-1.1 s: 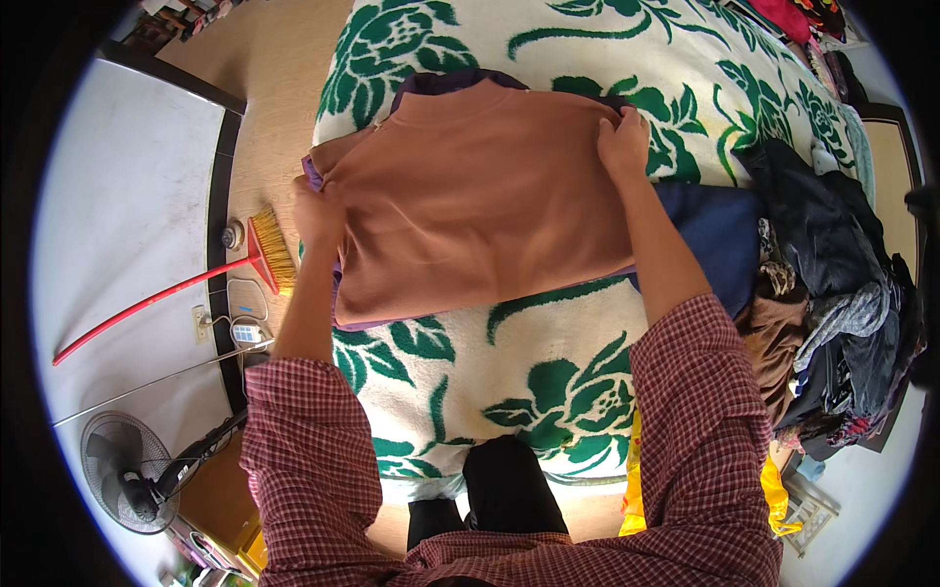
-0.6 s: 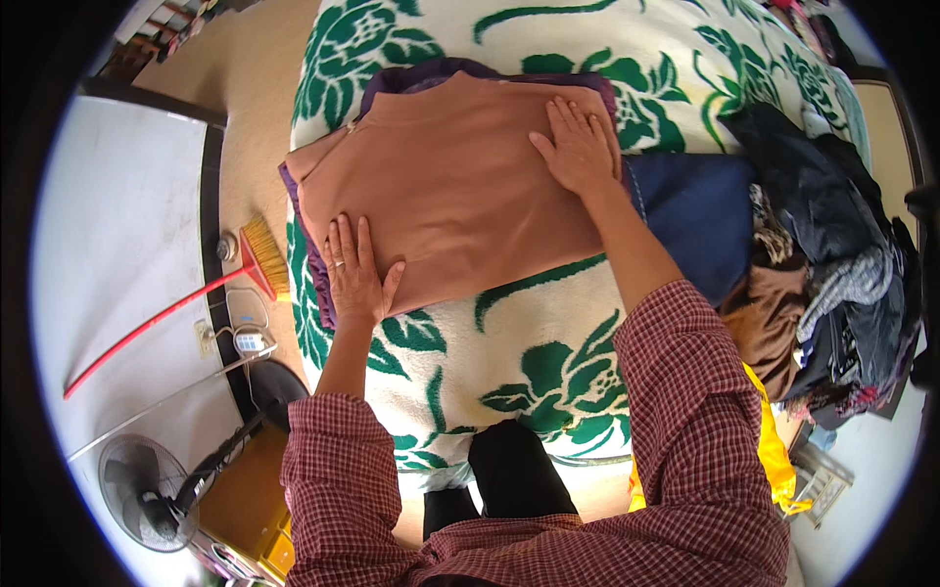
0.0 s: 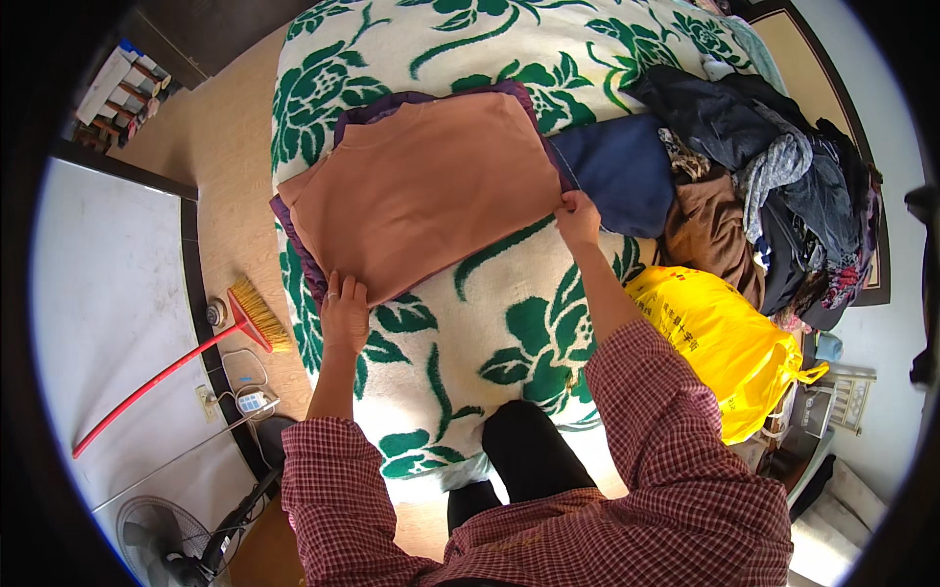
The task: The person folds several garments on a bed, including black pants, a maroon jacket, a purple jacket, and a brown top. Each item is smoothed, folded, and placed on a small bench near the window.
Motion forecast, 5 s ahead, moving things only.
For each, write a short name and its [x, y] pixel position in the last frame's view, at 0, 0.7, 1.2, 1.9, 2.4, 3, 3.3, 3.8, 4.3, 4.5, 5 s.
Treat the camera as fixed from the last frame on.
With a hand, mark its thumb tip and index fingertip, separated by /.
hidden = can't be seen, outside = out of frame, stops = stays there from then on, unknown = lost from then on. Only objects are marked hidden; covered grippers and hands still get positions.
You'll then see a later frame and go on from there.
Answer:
black pants: hidden hidden hidden [692, 354] [692, 354] [683, 329] [665, 328] [865, 489] hidden hidden hidden
left hand: [362, 301]/[360, 284] [375, 319]/[357, 276] [376, 455]/[364, 440] [379, 513]/[371, 500] [434, 545]/[424, 541] [502, 520]/[492, 506] [477, 552]/[469, 541] [642, 508]/[643, 465] unknown
right hand: [560, 210]/[564, 196] [512, 221]/[524, 186] [535, 452]/[531, 439] [685, 376]/[693, 361] [673, 356]/[674, 347] [654, 334]/[664, 307] [648, 325]/[649, 315] [911, 410]/[913, 386] unknown

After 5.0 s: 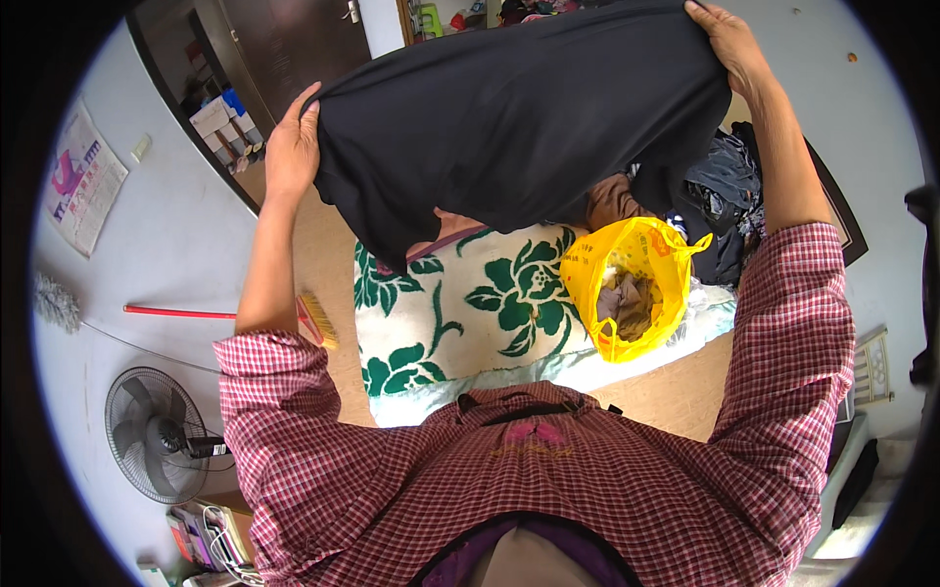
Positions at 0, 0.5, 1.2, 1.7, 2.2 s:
black pants: [514, 125] [451, 289] [467, 351] [454, 343] [515, 378]
left hand: [314, 104]/[316, 88] [345, 317]/[349, 305] [428, 350]/[430, 321] [397, 332]/[391, 323] [328, 358]/[318, 333]
right hand: [688, 6]/[685, 21] [609, 268]/[612, 274] [504, 329]/[498, 299] [516, 306]/[517, 290] [629, 265]/[648, 254]

